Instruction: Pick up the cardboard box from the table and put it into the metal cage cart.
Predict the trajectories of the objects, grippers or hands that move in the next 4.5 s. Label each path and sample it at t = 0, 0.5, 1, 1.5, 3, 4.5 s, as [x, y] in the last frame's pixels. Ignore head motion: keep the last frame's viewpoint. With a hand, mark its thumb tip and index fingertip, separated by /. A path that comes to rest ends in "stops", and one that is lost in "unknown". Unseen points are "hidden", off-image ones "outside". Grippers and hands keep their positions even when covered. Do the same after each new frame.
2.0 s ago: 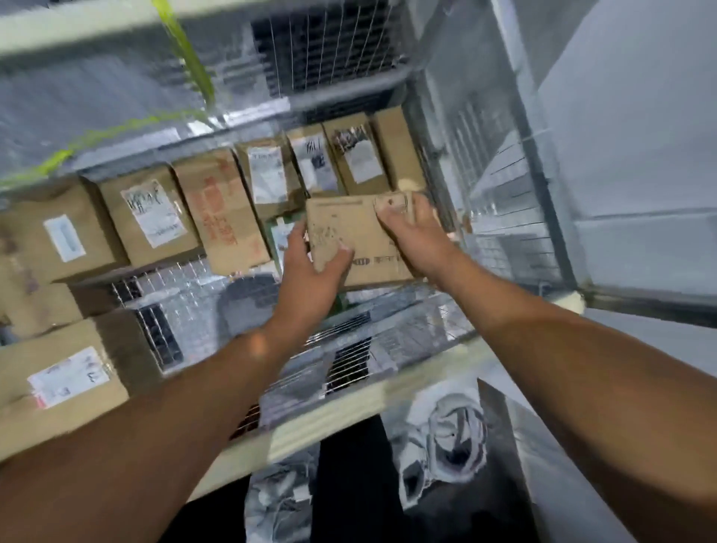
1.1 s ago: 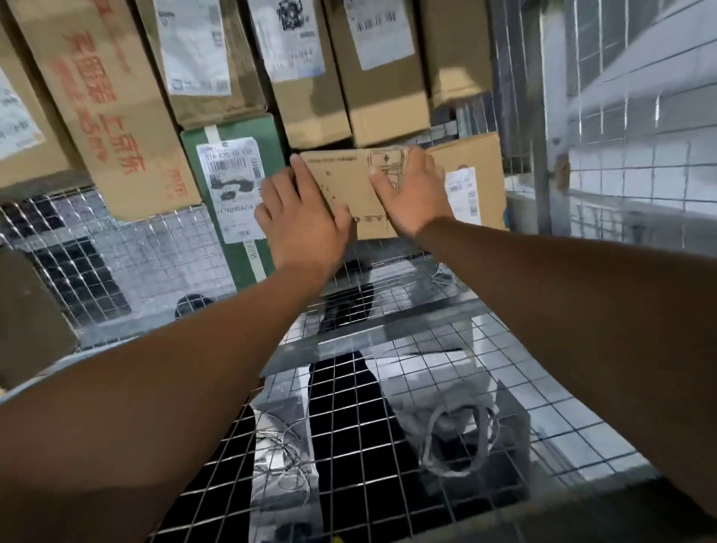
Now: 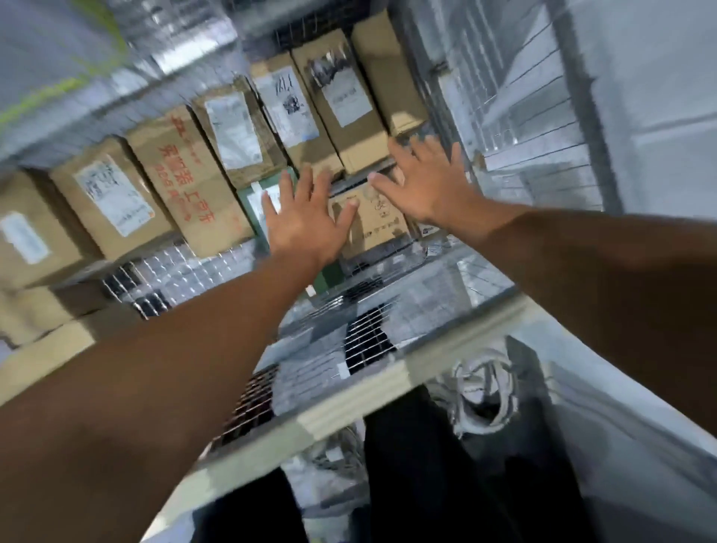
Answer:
cardboard box with striped tape: hidden hidden outside outside outside [180, 333]
left hand: [352, 197]/[321, 164] outside/[493, 411] outside outside outside [102, 294]/[128, 304]
right hand: [370, 171]/[392, 136] outside outside outside outside [177, 303]/[221, 260]

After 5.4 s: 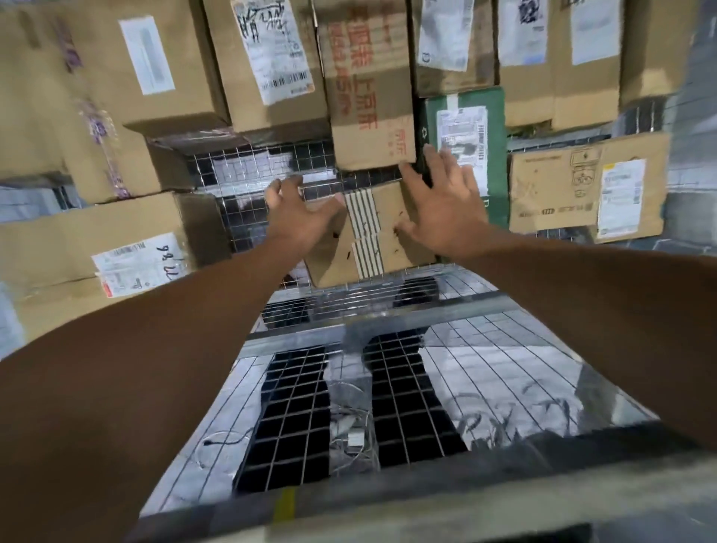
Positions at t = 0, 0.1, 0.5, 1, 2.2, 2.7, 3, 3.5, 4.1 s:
left hand: [341, 195]/[305, 180] [335, 196]/[299, 180] [624, 313]/[436, 96] unknown
right hand: [396, 219]/[406, 157] [402, 221]/[415, 153] outside unknown

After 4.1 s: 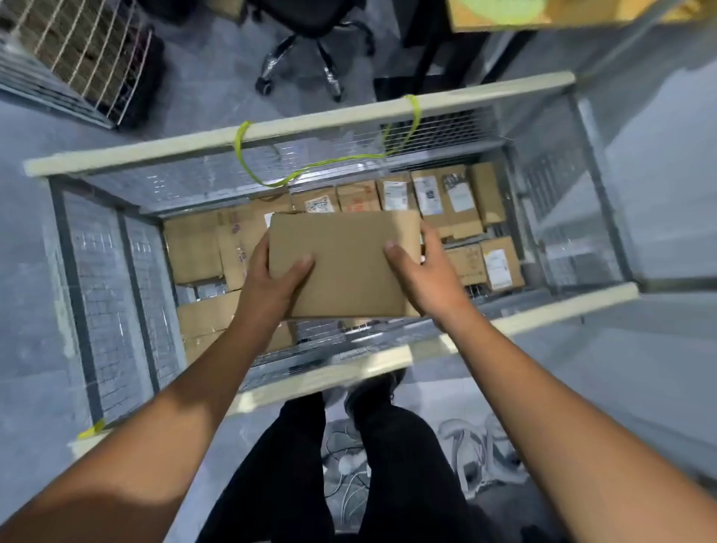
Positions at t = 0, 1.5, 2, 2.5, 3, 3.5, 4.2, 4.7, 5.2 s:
plain cardboard box: [345, 264] [219, 261] [195, 233] stops
left hand: [311, 254]/[286, 227] [193, 262]/[181, 271] [179, 231]/[143, 228] [202, 268]/[181, 257] [343, 316]/[326, 288] outside outside outside outside
right hand: [385, 241]/[408, 220] [241, 253]/[244, 235] [209, 230]/[225, 220] [237, 245]/[256, 226] [411, 333]/[442, 303] outside outside outside outside

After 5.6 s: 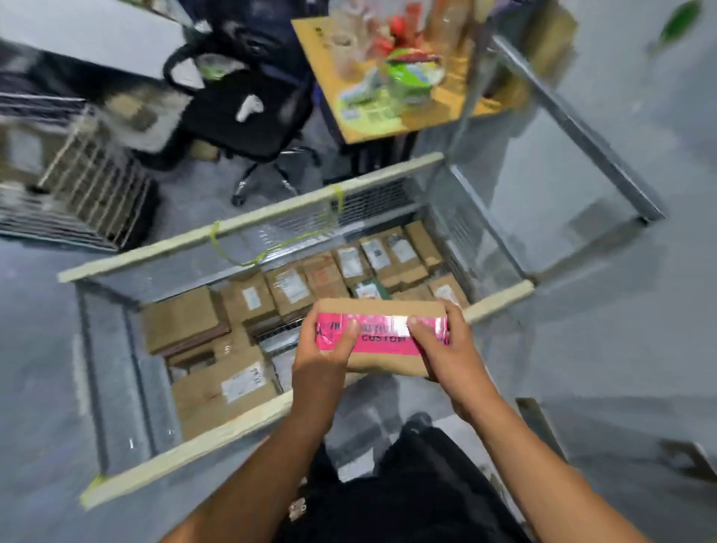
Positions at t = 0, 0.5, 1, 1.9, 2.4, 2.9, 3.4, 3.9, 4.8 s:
cardboard box with pink tape: [381, 335] [268, 298] [277, 311] [267, 316] stops
left hand: [356, 322]/[334, 303] [252, 300]/[245, 305] [267, 316]/[258, 321] [267, 325]/[249, 336] [323, 293]/[306, 283] [609, 500]/[611, 436] outside outside unknown
right hand: [411, 318]/[420, 300] [302, 277]/[302, 282] [296, 307]/[303, 311] [307, 321]/[315, 303] [358, 292]/[377, 277] outside outside unknown

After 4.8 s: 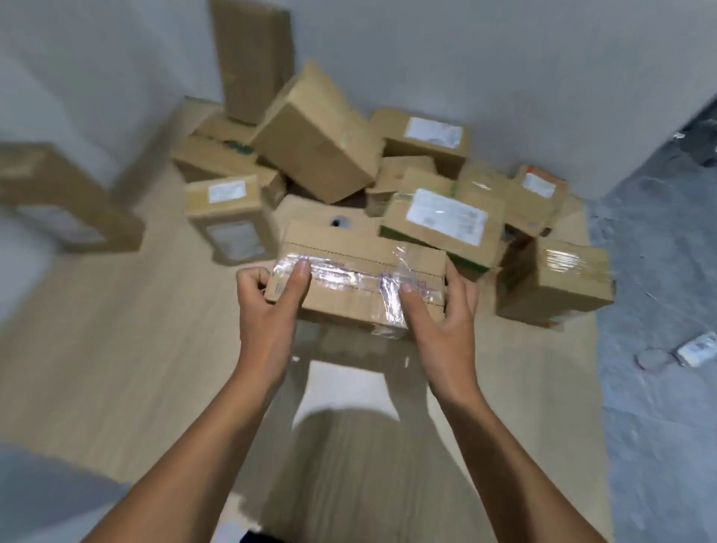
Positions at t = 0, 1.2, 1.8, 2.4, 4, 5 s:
long cardboard box with shiny purple-print tape: [356, 278] outside outside outside outside outside
left hand: [300, 266]/[276, 283] outside outside outside outside outside
right hand: [404, 286]/[435, 252] outside outside outside outside outside

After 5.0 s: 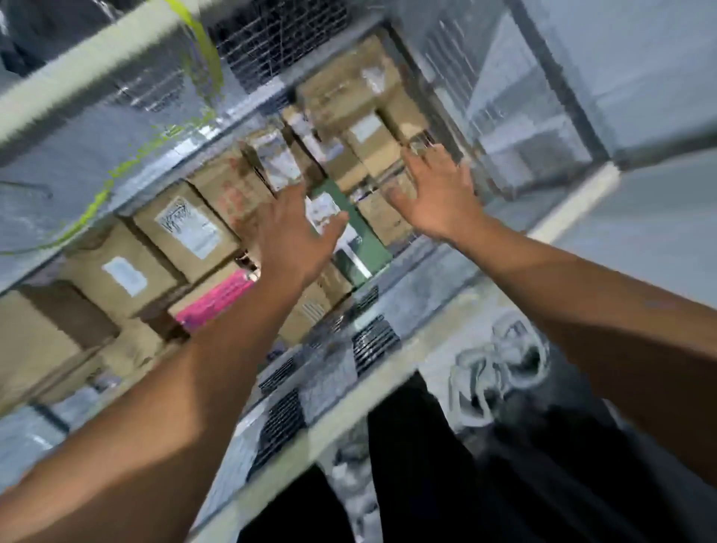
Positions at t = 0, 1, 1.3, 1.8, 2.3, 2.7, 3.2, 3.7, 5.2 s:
small cardboard box with clear tape: hidden outside outside outside outside outside outside outside [225, 346]
left hand: [345, 208]/[301, 181] outside outside outside outside outside outside outside [174, 353]/[178, 353]
right hand: [385, 183]/[407, 143] outside outside outside outside outside outside outside [201, 335]/[211, 318]

